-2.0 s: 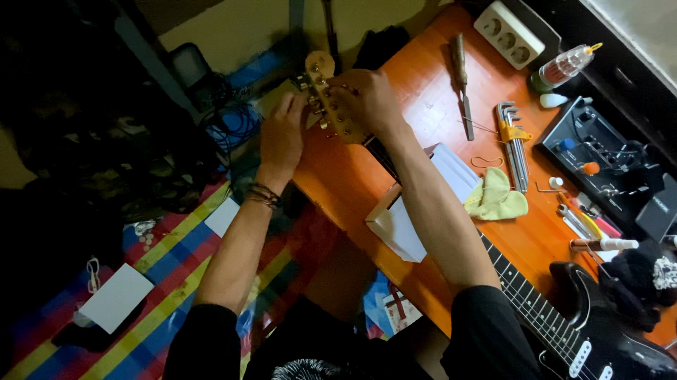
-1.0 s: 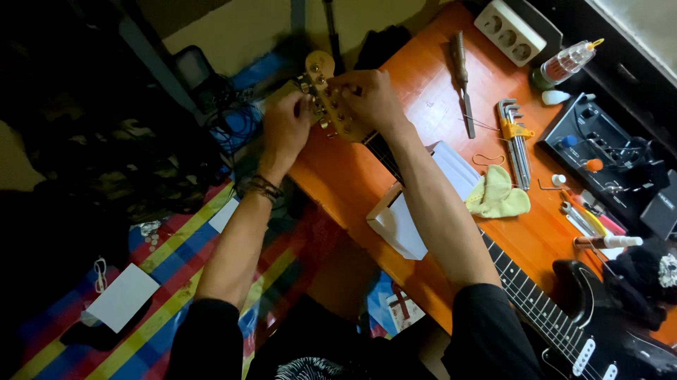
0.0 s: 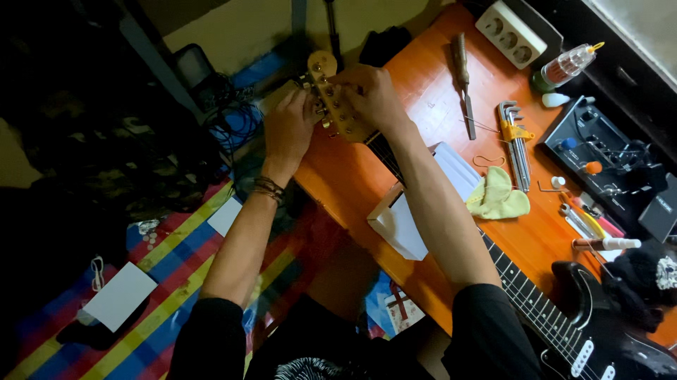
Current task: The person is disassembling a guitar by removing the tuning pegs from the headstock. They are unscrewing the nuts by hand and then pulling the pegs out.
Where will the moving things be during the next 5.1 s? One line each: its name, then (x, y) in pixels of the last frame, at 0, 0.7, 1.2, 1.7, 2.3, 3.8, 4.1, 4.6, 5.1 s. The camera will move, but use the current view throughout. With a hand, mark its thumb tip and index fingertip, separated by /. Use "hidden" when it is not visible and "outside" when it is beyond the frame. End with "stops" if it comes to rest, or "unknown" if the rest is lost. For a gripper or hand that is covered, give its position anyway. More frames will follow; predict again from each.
black electric guitar: (518, 287) (509, 283) (505, 281) (517, 290) (523, 293) (520, 296) (520, 295) (523, 294) (517, 286)
left hand: (311, 102)/(311, 104) (308, 98)/(309, 95) (310, 98)/(308, 103) (328, 147)/(336, 141) (369, 173)/(371, 175) (329, 104)/(332, 117) (327, 100)/(331, 102) (330, 101)/(338, 90) (335, 81)/(330, 91)
right hand: (348, 85)/(329, 81) (342, 86)/(324, 82) (332, 81)/(327, 83) (346, 74)/(342, 79) (350, 71)/(345, 77) (334, 104)/(332, 100) (333, 105)/(330, 101) (339, 95)/(338, 101) (344, 91)/(336, 88)

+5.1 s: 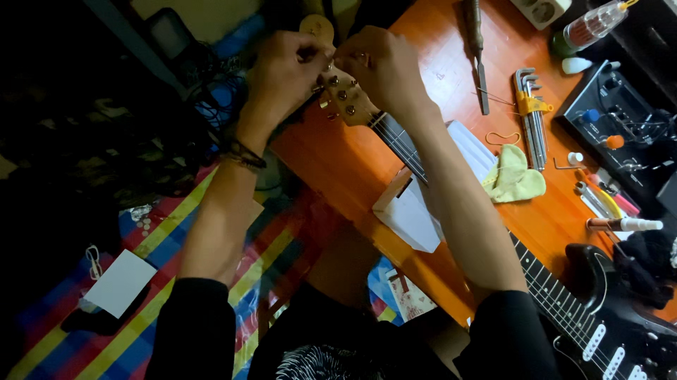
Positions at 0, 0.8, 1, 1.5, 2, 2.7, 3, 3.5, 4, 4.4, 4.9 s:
black electric guitar: (540, 281) (527, 266) (524, 265) (524, 265) (525, 267) (526, 268) (525, 268) (523, 268) (529, 270) (534, 271) (536, 272)
left hand: (333, 50)/(328, 63) (304, 69)/(308, 65) (298, 76)/(304, 72) (300, 81)/(302, 77) (299, 80)/(303, 74) (300, 80)/(302, 75) (301, 79)/(302, 76) (299, 80)/(302, 78) (303, 80)/(303, 77) stops

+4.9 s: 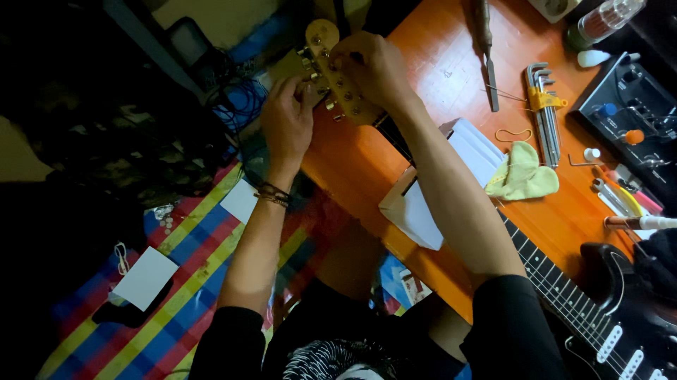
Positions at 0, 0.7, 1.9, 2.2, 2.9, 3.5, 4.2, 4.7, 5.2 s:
left hand: (308, 84)/(307, 79) (304, 86)/(310, 69) (309, 73)/(309, 77) (309, 79)/(308, 70) (315, 87)/(310, 71) (308, 80)/(311, 96) (313, 77)/(310, 101) (312, 79)/(314, 95) (308, 81)/(310, 100)

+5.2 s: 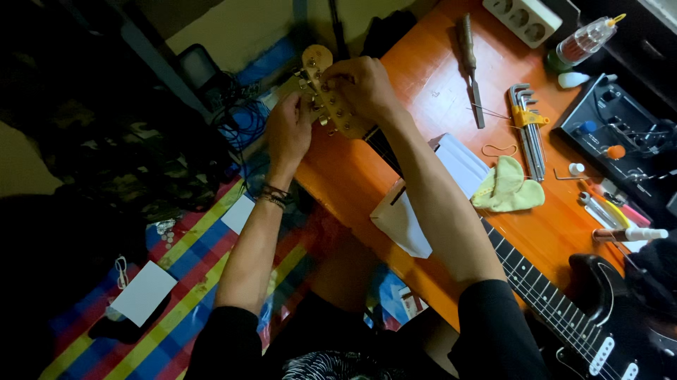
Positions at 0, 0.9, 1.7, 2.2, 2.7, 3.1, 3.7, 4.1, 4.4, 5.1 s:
black electric guitar: (527, 283) (522, 281) (520, 278) (520, 277) (520, 278) (536, 297) (558, 311) (540, 302) (531, 293) (527, 281)
left hand: (303, 98)/(305, 116) (306, 93)/(303, 85) (318, 91)/(322, 82) (318, 90)/(324, 84) (321, 91)/(323, 80) (318, 91)/(321, 85) (315, 89)/(319, 88) (313, 91)/(318, 85) (314, 91)/(319, 85) (316, 90)/(322, 78)
right hand: (335, 77)/(322, 78) (332, 80)/(325, 80) (335, 82)/(329, 78) (335, 77)/(327, 74) (338, 82)/(330, 85) (343, 83)/(347, 81) (339, 77)/(338, 89) (332, 80)/(330, 81) (340, 80)/(327, 80) (322, 81)/(333, 87)

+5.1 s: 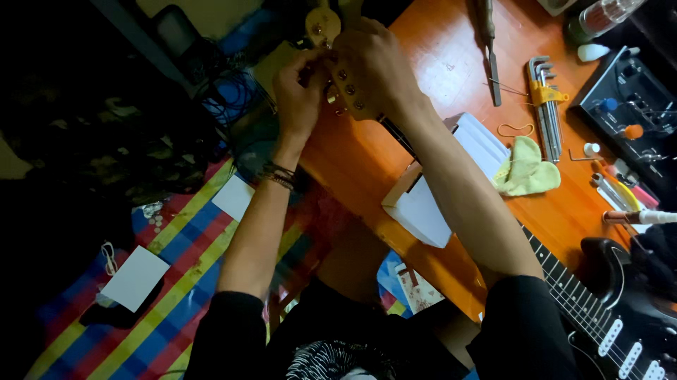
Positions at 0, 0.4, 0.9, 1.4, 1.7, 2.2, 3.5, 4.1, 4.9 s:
black electric guitar: (556, 274) (559, 273) (566, 279) (576, 291) (583, 300) (581, 298) (587, 308) (527, 253) (526, 256)
left hand: (325, 62)/(331, 48) (328, 63)/(332, 49) (324, 65)/(334, 51) (329, 61)/(333, 53) (328, 60)/(333, 56) (327, 59)/(333, 52) (319, 59)/(322, 61) (317, 64)/(320, 71) (318, 90)/(325, 83)
right hand: (330, 51)/(342, 59) (350, 51)/(336, 48) (342, 43)/(336, 50) (345, 46)/(341, 60) (352, 51)/(357, 63) (316, 43)/(325, 1) (331, 56)/(331, 8) (328, 42)/(318, 39) (321, 63)/(315, 58)

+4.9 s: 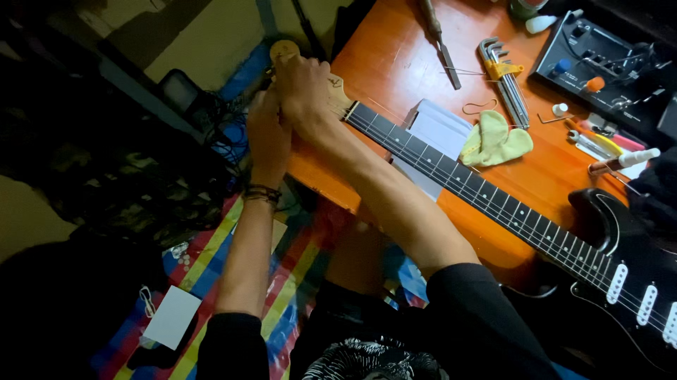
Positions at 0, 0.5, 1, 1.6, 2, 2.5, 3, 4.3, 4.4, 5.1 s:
left hand: (283, 98)/(289, 92) (287, 95)/(294, 99) (286, 93)/(287, 103) (276, 90)/(283, 112) (291, 86)/(294, 83) (276, 87)/(286, 108) (280, 96)/(278, 97) (274, 87)/(273, 76) (275, 84)/(278, 85) (273, 91)/(276, 78)
right hand: (291, 81)/(285, 78) (285, 102)/(284, 84) (291, 79)/(285, 78) (277, 82)/(278, 79) (282, 77)/(279, 77) (280, 85)/(285, 83) (277, 89)/(287, 77) (300, 66)/(309, 65) (309, 65)/(314, 62) (304, 68)/(310, 69)

